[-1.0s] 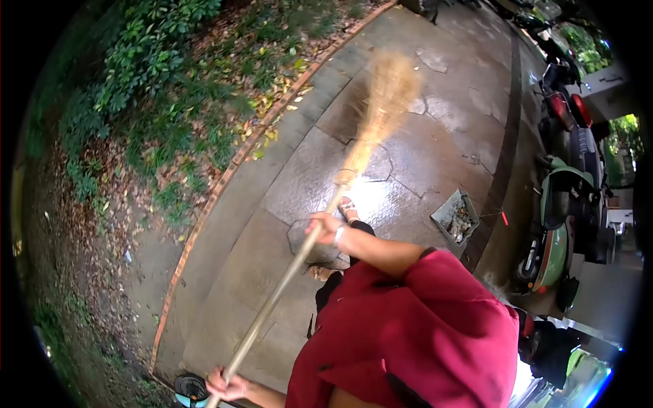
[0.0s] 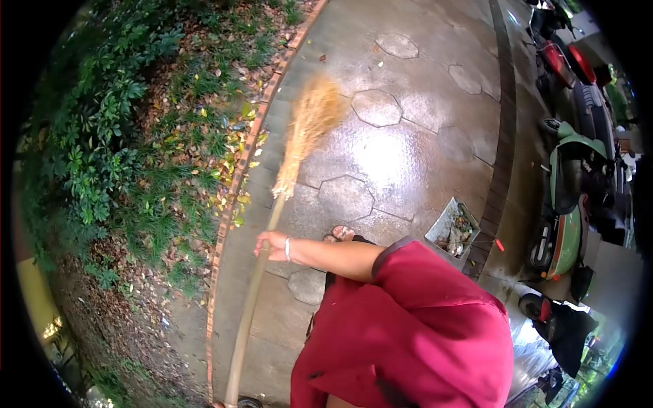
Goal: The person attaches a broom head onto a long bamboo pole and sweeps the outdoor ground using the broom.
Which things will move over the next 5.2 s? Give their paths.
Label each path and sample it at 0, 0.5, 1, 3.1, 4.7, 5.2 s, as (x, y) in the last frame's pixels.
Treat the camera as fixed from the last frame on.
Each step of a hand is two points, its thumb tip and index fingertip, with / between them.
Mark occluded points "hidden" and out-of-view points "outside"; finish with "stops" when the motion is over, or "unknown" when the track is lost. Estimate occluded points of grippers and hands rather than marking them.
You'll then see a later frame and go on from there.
straw broom with long bamboo handle: (276, 214) (328, 139) (319, 74) (333, 343) (446, 156) (392, 78)
left hand: outside (204, 337)/(215, 337) (188, 265)/(214, 283) outside (610, 188)/(605, 178) (588, 110)/(583, 106)
right hand: (257, 238)/(259, 241) (313, 159)/(312, 161) (305, 115)/(304, 120) (318, 322)/(321, 323) (462, 171)/(462, 170) (364, 116)/(369, 112)

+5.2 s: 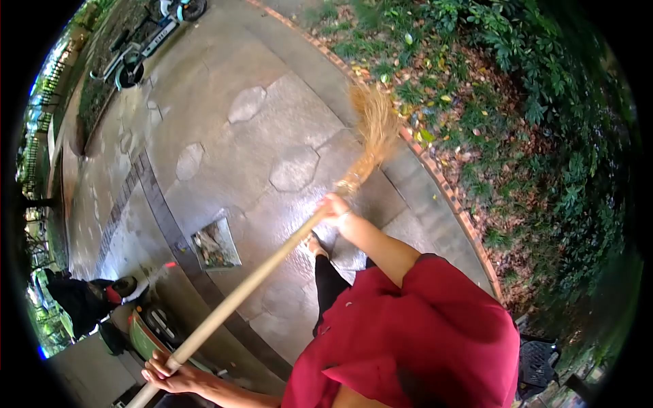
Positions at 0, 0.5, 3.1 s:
straw broom with long bamboo handle: (316, 217) (339, 262) (407, 146)
left hand: (151, 376)/(160, 380) outside outside
right hand: (318, 191)/(318, 196) (325, 228)/(326, 234) (377, 142)/(375, 146)

